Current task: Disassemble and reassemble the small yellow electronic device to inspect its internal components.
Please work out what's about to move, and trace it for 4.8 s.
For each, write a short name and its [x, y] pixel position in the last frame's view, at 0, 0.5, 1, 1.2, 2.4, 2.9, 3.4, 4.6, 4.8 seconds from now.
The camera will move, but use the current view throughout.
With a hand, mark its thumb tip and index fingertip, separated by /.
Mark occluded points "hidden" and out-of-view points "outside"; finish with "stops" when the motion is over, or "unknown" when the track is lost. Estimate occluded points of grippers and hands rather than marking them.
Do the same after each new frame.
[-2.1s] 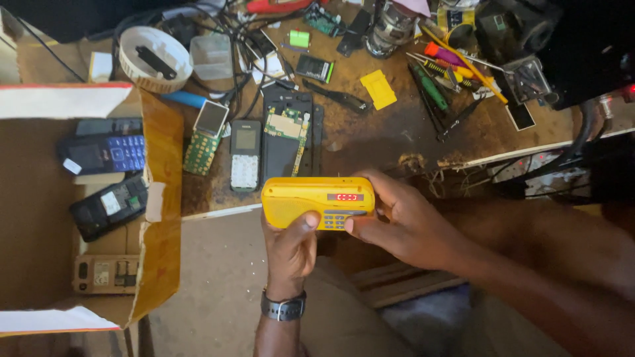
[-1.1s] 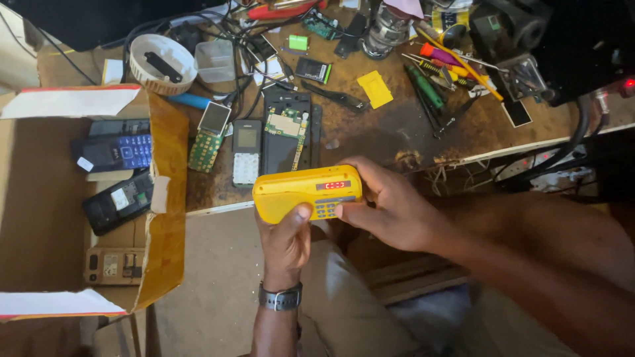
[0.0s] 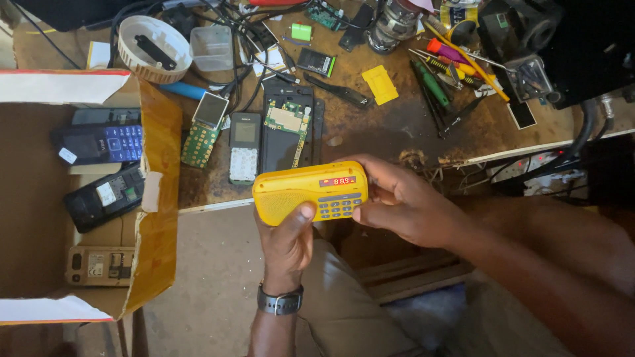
left hand: [310, 205]/[283, 163] [317, 204]/[284, 164] [321, 207]/[287, 167] [320, 206]/[285, 167] [326, 208]/[293, 170] [322, 206]/[292, 166] [313, 202]/[285, 162] [305, 199]/[276, 159] [308, 199]/[278, 158]
right hand: [356, 217]/[331, 175] [341, 212]/[331, 164] [341, 210]/[335, 170] [339, 211]/[334, 171] [337, 207]/[341, 168] [334, 208]/[338, 168] [336, 209]/[330, 168] [348, 203]/[335, 165] [348, 203]/[334, 164]

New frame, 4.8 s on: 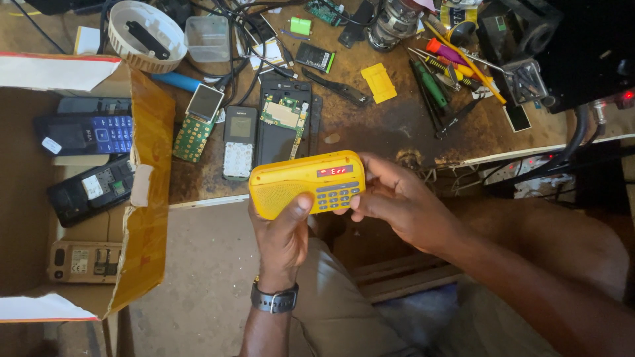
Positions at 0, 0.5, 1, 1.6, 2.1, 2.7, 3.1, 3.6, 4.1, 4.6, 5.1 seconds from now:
left hand: [309, 197]/[279, 154] [310, 199]/[281, 158] [315, 201]/[284, 160] [314, 202]/[284, 162] [313, 201]/[282, 159] [314, 200]/[284, 165] [299, 198]/[283, 167] [299, 203]/[283, 176] [307, 207]/[278, 167] stops
right hand: [350, 202]/[335, 163] [351, 193]/[334, 162] [352, 188]/[334, 162] [351, 194]/[334, 166] [351, 194]/[335, 167] [349, 196]/[337, 165] [350, 192]/[335, 172] [344, 201]/[333, 177] [343, 202]/[327, 173] stops

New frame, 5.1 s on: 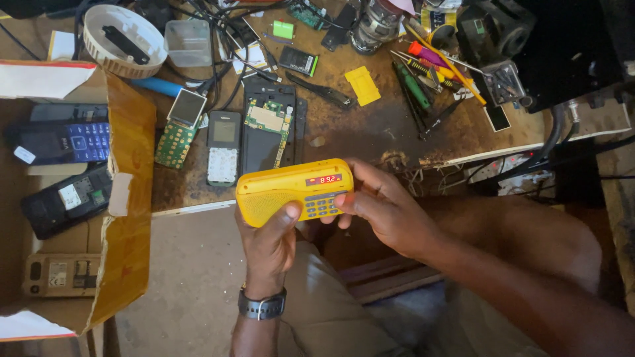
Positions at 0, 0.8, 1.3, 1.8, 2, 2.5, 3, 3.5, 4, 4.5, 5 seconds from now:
right hand: [333, 201]/[315, 172] [335, 200]/[317, 172] [333, 201]/[316, 170] [333, 195]/[315, 168] [334, 195]/[315, 170] [332, 196]/[315, 170] [332, 202]/[317, 176] [333, 202]/[318, 174] [337, 218]/[318, 177] [350, 222]/[318, 179] [349, 221]/[318, 179]

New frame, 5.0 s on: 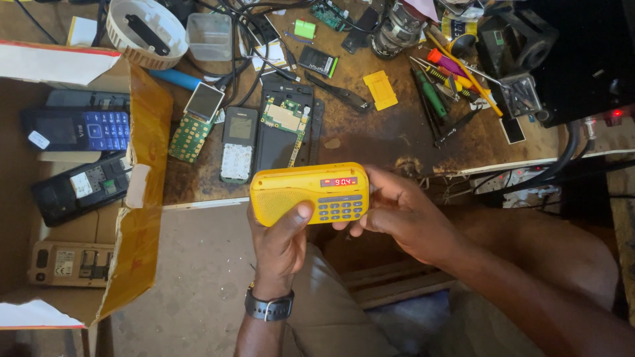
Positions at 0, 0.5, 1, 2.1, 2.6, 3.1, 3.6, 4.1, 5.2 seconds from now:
left hand: [309, 204]/[283, 161] [309, 205]/[283, 162] [314, 209]/[285, 164] [313, 206]/[282, 162] [312, 207]/[280, 162] [312, 205]/[282, 166] [311, 211]/[299, 176] stops
right hand: [364, 225]/[333, 181] [359, 226]/[334, 184] [354, 220]/[334, 179] [348, 217]/[332, 179] [366, 224]/[332, 181] [367, 213]/[333, 171] [402, 157]/[391, 167] [389, 168]/[384, 179] [382, 164]/[386, 178]

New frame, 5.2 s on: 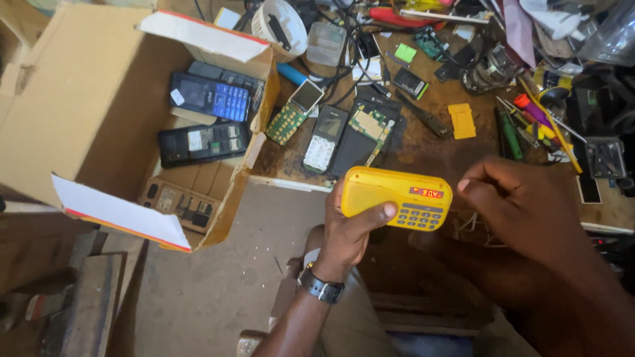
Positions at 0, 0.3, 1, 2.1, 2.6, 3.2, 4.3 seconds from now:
left hand: [391, 206]/[381, 174] [391, 205]/[383, 178] [389, 210]/[385, 178] [393, 209]/[383, 177] [393, 208]/[386, 178] [397, 210]/[391, 180] [398, 210]/[393, 180]
right hand: [467, 185]/[467, 199] [457, 191]/[467, 216] [459, 196]/[462, 209] [471, 193]/[460, 195] [476, 186]/[467, 186] [481, 172]/[474, 174] [468, 168]/[466, 184]

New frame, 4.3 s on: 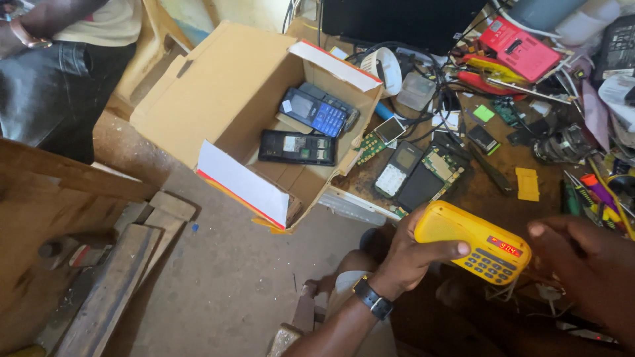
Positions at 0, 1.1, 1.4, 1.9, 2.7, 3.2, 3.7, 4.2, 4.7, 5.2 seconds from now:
small yellow portable radio: [472, 243] [446, 226] [443, 226] [440, 227] [455, 253] [455, 255] [455, 255] [455, 250] [437, 235] [442, 240]
left hand: [465, 247]/[460, 219] [431, 232]/[449, 190] [415, 220]/[452, 190] [411, 211]/[455, 194] [431, 222]/[478, 241] [437, 227]/[480, 247] [436, 226]/[479, 244] [433, 220]/[474, 231] [409, 206]/[462, 216] [420, 212]/[468, 222]
right hand: [536, 227]/[529, 242] [454, 262]/[475, 250] [433, 264]/[471, 251] [430, 270]/[460, 239] [481, 250]/[476, 211] [481, 252]/[473, 218] [484, 250]/[471, 222] [462, 264]/[459, 222] [437, 291]/[434, 273] [442, 296]/[434, 277]

